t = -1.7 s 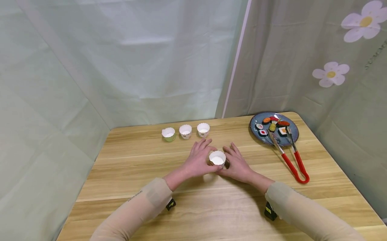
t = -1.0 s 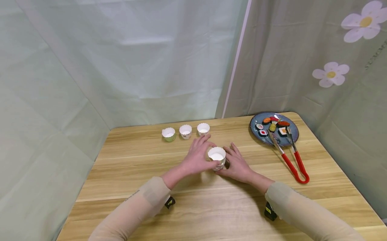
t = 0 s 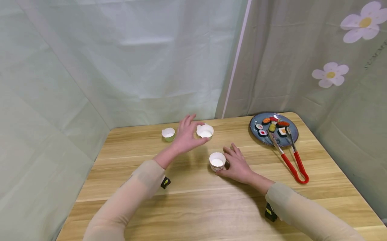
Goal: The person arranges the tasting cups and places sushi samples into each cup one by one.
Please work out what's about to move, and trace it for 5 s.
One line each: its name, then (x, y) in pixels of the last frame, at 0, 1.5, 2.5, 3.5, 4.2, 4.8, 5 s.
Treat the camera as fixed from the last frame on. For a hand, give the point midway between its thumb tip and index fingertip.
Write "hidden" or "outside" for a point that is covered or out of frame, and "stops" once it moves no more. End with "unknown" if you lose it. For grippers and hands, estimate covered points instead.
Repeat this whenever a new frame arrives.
green paper tasting cup: (205, 132) (221, 129) stops
left hand: (200, 132) (215, 128) (215, 128) (211, 119) (206, 112) (210, 119) (209, 124)

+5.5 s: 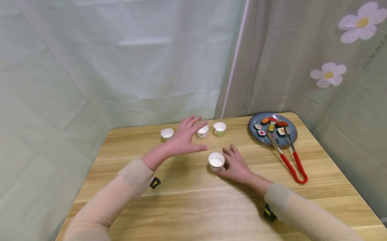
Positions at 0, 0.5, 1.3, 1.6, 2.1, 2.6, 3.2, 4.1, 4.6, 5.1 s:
left hand: (201, 135) (199, 145) (203, 158) (207, 159) (211, 161) (212, 161) (212, 161) stops

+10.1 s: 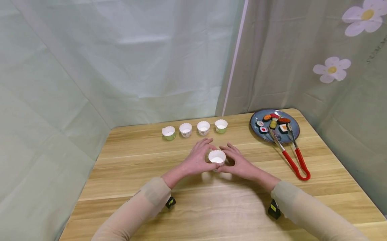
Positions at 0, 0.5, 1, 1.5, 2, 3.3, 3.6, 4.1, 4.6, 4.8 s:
white patterned paper tasting cup: (217, 158) (218, 158) (218, 157) (216, 155) (207, 145) (164, 146) stops
left hand: (212, 159) (212, 158) (212, 157) (210, 154) (200, 145) (158, 146) stops
right hand: (211, 160) (212, 160) (212, 160) (211, 160) (213, 167) (212, 169) unknown

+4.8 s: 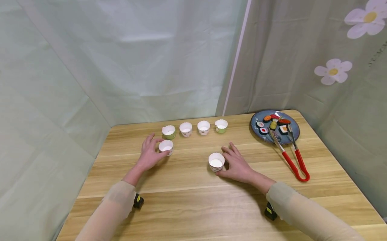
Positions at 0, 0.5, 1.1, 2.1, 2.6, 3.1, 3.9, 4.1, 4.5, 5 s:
white patterned paper tasting cup: (216, 161) (216, 161) (216, 161) (217, 160) (217, 161) (216, 160) (216, 155) (215, 152) (204, 144) (183, 137)
left hand: (158, 147) (164, 140) (187, 146) (211, 162) (211, 161) (212, 161) (211, 155) (210, 152) (199, 144) (177, 137)

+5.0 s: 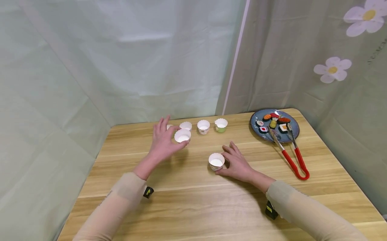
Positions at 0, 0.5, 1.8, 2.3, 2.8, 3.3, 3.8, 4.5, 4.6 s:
white patterned paper tasting cup: (183, 137) (184, 143) stops
left hand: (177, 137) (179, 142) (180, 142) (182, 137) (199, 152) (206, 166) (207, 167) (209, 163) (210, 160)

